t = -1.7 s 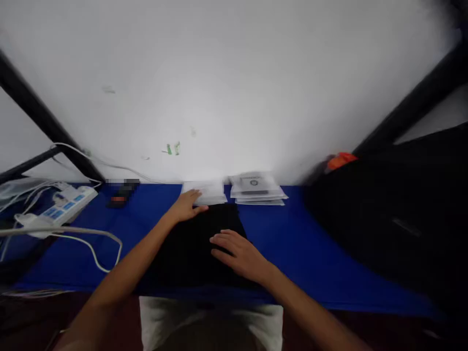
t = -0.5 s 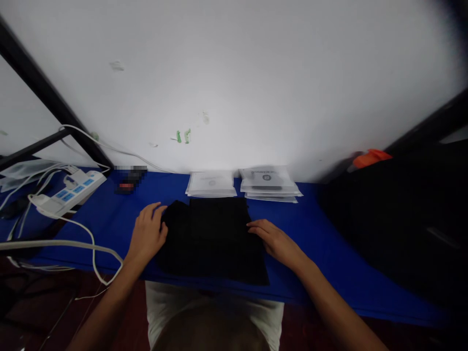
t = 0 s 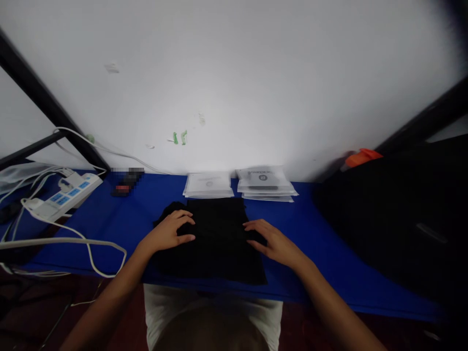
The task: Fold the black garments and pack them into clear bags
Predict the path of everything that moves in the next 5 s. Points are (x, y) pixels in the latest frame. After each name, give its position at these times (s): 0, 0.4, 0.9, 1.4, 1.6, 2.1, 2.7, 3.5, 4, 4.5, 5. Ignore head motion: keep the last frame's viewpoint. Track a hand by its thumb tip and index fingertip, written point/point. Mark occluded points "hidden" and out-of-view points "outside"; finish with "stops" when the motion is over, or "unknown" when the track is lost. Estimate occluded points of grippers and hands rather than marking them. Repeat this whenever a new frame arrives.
black garment: (212, 234) (214, 228) (210, 229) (206, 233) (205, 238) (208, 243) (204, 242) (210, 245) stops
clear plastic bag with logo: (264, 177) (264, 177) (264, 177) (264, 177) (264, 177) (264, 177) (264, 177) (259, 178) (250, 178) (216, 221) (209, 222)
left hand: (193, 236)/(195, 225) (192, 223)/(191, 222) (190, 220)/(186, 216) (181, 225)/(179, 227) (184, 228)/(185, 212) (172, 266)/(171, 259) (163, 216)/(157, 217) (202, 249)/(193, 221) (205, 239)/(185, 209) (193, 232)/(199, 232) (223, 239)/(229, 243)
right hand: (250, 240)/(245, 232) (246, 204)/(244, 204) (228, 218)/(228, 211) (237, 229)/(243, 228) (245, 242)/(245, 242) (248, 277)/(253, 275) (224, 259)/(227, 237) (273, 192)/(265, 178) (263, 190)/(258, 178) (250, 234)/(242, 232) (241, 240)/(230, 240)

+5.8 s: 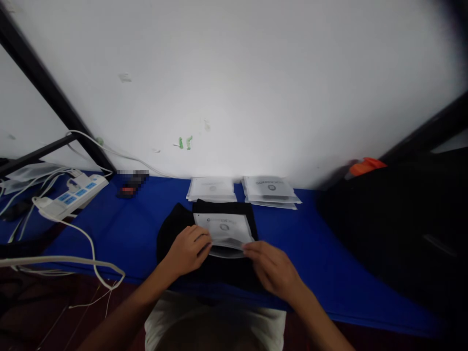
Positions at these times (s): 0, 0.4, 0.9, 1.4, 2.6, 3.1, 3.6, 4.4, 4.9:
black garment: hidden hidden (225, 253) (227, 243) (212, 233) (218, 233) (215, 230) (211, 242) (211, 242)
clear plastic bag with logo: (224, 233) (224, 227) (219, 200) (217, 189) (212, 188) stops
left hand: (210, 242)/(212, 244) (208, 239)/(219, 229) (192, 202)/(207, 192) (217, 204)/(214, 188) (158, 220)/(161, 207) (195, 222)/(195, 222) (190, 192)/(184, 187) (179, 276)/(178, 266) (196, 250)/(180, 220)
right hand: (256, 258)/(237, 253) (227, 245)/(215, 230) (245, 280)/(227, 265) (244, 246)/(225, 238) (262, 234)/(248, 234) (253, 226)/(245, 223) (246, 207)/(246, 199) (258, 267)/(256, 272) (223, 260)/(231, 236)

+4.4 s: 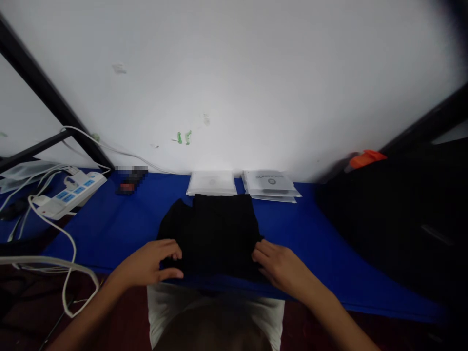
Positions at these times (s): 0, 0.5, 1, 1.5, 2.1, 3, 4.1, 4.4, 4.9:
black garment: (214, 237) (214, 237) (218, 256) (218, 256) (218, 256) (218, 256) (218, 256) hidden hidden
clear plastic bag with logo: (271, 181) (271, 181) (271, 181) (261, 178) (213, 221) (224, 223) (223, 216) (217, 179) (212, 181)
left hand: (182, 270)/(180, 261) (197, 245)/(181, 216) (206, 250)/(191, 218) (213, 255)/(202, 223) (201, 232)/(203, 234) (184, 232)/(192, 232) (200, 228)/(220, 215) (195, 185)/(209, 175) (236, 257)/(241, 213)
right hand: (259, 260)/(257, 265) (224, 254)/(232, 231) (265, 215)/(259, 203) (274, 184)/(273, 178) (243, 237)/(237, 237) (264, 235)/(256, 239) (222, 243)/(214, 238) (240, 265)/(223, 257) (241, 239)/(227, 227)

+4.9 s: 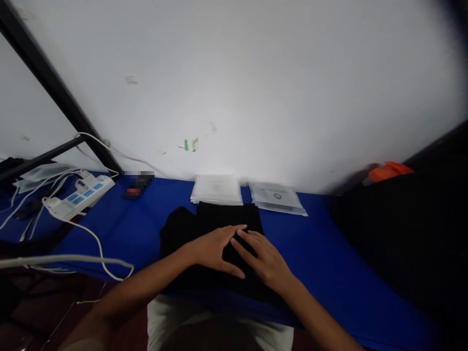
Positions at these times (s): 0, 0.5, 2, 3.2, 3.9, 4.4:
black garment: (222, 246) (222, 246) (223, 240) (213, 255) (227, 286) (227, 286)
clear plastic bag with logo: (277, 198) (277, 198) (277, 198) (277, 198) (274, 195) (225, 230)
left hand: (241, 274)/(247, 225) (206, 249)/(202, 226) (199, 204)/(195, 201) (189, 279)/(185, 269) (208, 265)/(199, 231) (208, 249)/(201, 227)
right hand: (246, 254)/(231, 241) (271, 251)/(250, 245) (253, 212)/(251, 206) (242, 286)/(254, 288) (284, 207)/(277, 195) (238, 238)/(229, 225)

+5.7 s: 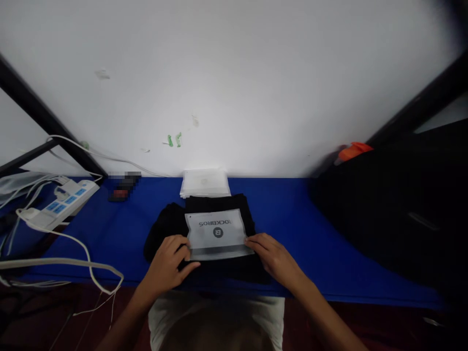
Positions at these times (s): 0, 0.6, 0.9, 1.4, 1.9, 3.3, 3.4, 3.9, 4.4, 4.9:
black garment: hidden hidden (212, 252) (211, 237) (210, 238) (211, 231) (212, 230) (208, 234) (205, 237) (207, 238)
clear plastic bag with logo: (217, 234) (216, 223) (216, 224) (206, 184) stops
left hand: (196, 259)/(188, 260) (202, 239)/(211, 230) (188, 223)/(205, 216) (214, 206)/(210, 184) (189, 240)/(196, 218) (190, 199)/(187, 196) (190, 198)/(187, 193) (196, 230)/(196, 215) (187, 267)/(189, 258) (193, 236)/(178, 215)
right hand: (262, 249)/(243, 245) (221, 239)/(208, 227) (232, 285)/(215, 273) (232, 249)/(214, 238) (246, 242)/(231, 231) (239, 199)/(237, 198) (240, 196)/(239, 194) (219, 229)/(223, 222) (235, 267)/(242, 270) (222, 242)/(214, 227)

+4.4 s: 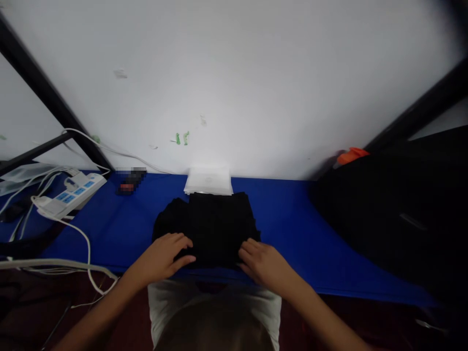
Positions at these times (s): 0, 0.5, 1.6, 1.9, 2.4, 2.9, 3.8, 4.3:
black garment: (209, 231) (211, 233) (221, 233) stops
left hand: (192, 256)/(193, 249) (197, 230)/(183, 209) (212, 234)/(192, 212) (212, 234)/(193, 212) (213, 234)/(193, 213) (220, 233)/(211, 212) (220, 239)/(214, 216) (219, 239)/(213, 216)
right hand: (237, 259)/(244, 262) (225, 236)/(218, 222) (226, 238)/(234, 220) (226, 238)/(235, 220) (227, 238)/(235, 220) (238, 231)/(231, 217) (229, 232)/(236, 215) (229, 232)/(236, 216)

